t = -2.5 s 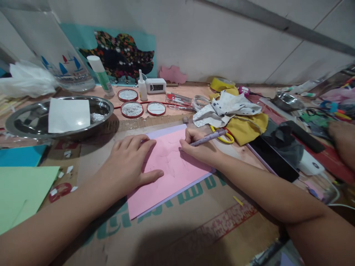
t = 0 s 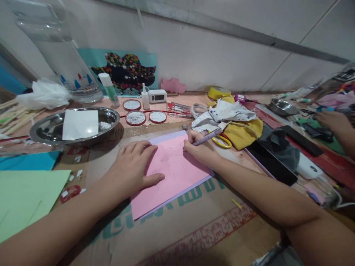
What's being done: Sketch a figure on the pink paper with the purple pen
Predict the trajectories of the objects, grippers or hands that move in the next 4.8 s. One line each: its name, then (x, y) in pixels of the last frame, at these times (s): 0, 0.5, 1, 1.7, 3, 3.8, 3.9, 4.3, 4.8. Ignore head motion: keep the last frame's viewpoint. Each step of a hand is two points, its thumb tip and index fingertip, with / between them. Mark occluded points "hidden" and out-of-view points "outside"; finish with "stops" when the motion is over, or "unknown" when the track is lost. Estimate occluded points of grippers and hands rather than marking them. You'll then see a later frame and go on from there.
purple pen: (206, 137) (210, 136) (214, 138) (208, 139) (188, 141) (179, 142) stops
pink paper sheet: (169, 172) (169, 172) (170, 173) (168, 167) (166, 178) (173, 180) stops
left hand: (160, 173)/(156, 150) (161, 172)/(156, 148) (150, 150)/(153, 142) (143, 143)/(147, 137) (165, 162)/(166, 158) (172, 174)/(172, 168) (173, 175)/(172, 169) stops
right hand: (184, 143)/(192, 146) (186, 136)/(195, 141) (191, 126)/(189, 134) (189, 131)/(193, 128) (156, 150)/(170, 153) (180, 101)/(188, 126) (181, 102)/(189, 126) (180, 103)/(188, 127) (180, 104)/(187, 127)

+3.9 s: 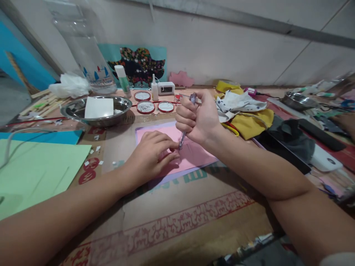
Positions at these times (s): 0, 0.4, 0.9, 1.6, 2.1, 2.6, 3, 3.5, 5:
purple pen: (187, 122) (186, 124) (186, 124) (209, 102) (317, 33) (211, 107) (196, 123) (200, 122) (194, 130)
pink paper sheet: (179, 155) (179, 155) (179, 155) (179, 155) (178, 151) (182, 157) (180, 155) (185, 162) (184, 168)
left hand: (180, 153)/(179, 150) (179, 152)/(178, 152) (179, 152)/(177, 152) (170, 143)/(171, 140) (156, 137)/(152, 136) (160, 137)/(159, 142) (159, 134)/(157, 140) (165, 139)/(162, 144) (166, 142)/(158, 147)
right hand: (189, 83)/(196, 106) (188, 83)/(195, 107) (188, 86)/(194, 107) (207, 48)/(209, 82) unknown

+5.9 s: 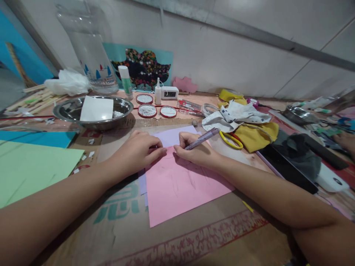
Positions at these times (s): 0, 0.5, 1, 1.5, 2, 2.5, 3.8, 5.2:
purple pen: (200, 140) (199, 140) (200, 139) (200, 139) (201, 137) (211, 129) (202, 157) (198, 163)
small gray eraser: (195, 123) (195, 123) (195, 123) (195, 123) (195, 123) hidden (184, 149) (180, 158)
left hand: (166, 151)/(158, 156) (166, 151)/(158, 155) (167, 151)/(158, 155) (167, 151)/(159, 155) (166, 151)/(158, 156) (166, 151)/(159, 155) (169, 165)/(174, 150) (169, 174)/(174, 150)
right hand: (174, 148)/(184, 149) (170, 148)/(182, 149) (174, 147)/(185, 149) (176, 148)/(185, 149) (179, 148)/(187, 148) (184, 136)/(193, 138) (182, 151)/(183, 149) (183, 158)/(179, 160)

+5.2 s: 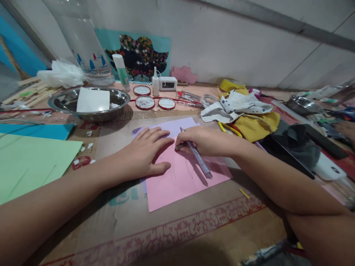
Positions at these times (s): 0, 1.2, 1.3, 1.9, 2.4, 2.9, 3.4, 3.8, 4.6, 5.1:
purple pen: (196, 154) (198, 153) (197, 153) (191, 154) (192, 159) (191, 156) (190, 155) (190, 158) (197, 153) (198, 151)
right hand: (182, 149)/(178, 151) (185, 146)/(180, 147) (185, 146)/(179, 148) (178, 147)/(174, 147) (178, 149)/(172, 149) (177, 148)/(173, 148) (178, 148)/(174, 148) (178, 149)/(173, 150) (186, 145)/(179, 148) (187, 143)/(181, 143)

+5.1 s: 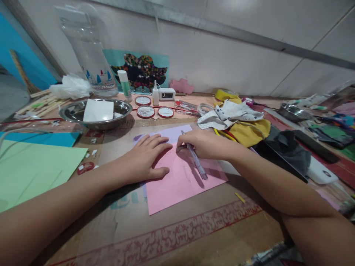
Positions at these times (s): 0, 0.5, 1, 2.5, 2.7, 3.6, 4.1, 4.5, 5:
purple pen: (195, 156) (190, 162) (187, 160) (201, 136) (197, 137) (193, 137) stops
small gray eraser: (179, 149) (173, 156) (172, 151) (189, 125) stops
right hand: (185, 148)/(178, 149) (176, 156)/(171, 157) (177, 153)/(172, 154) (168, 145)/(179, 141) (169, 143)/(180, 144) (167, 144)/(178, 145) (166, 145)/(179, 145) (171, 145)/(180, 145) (171, 145)/(180, 145)

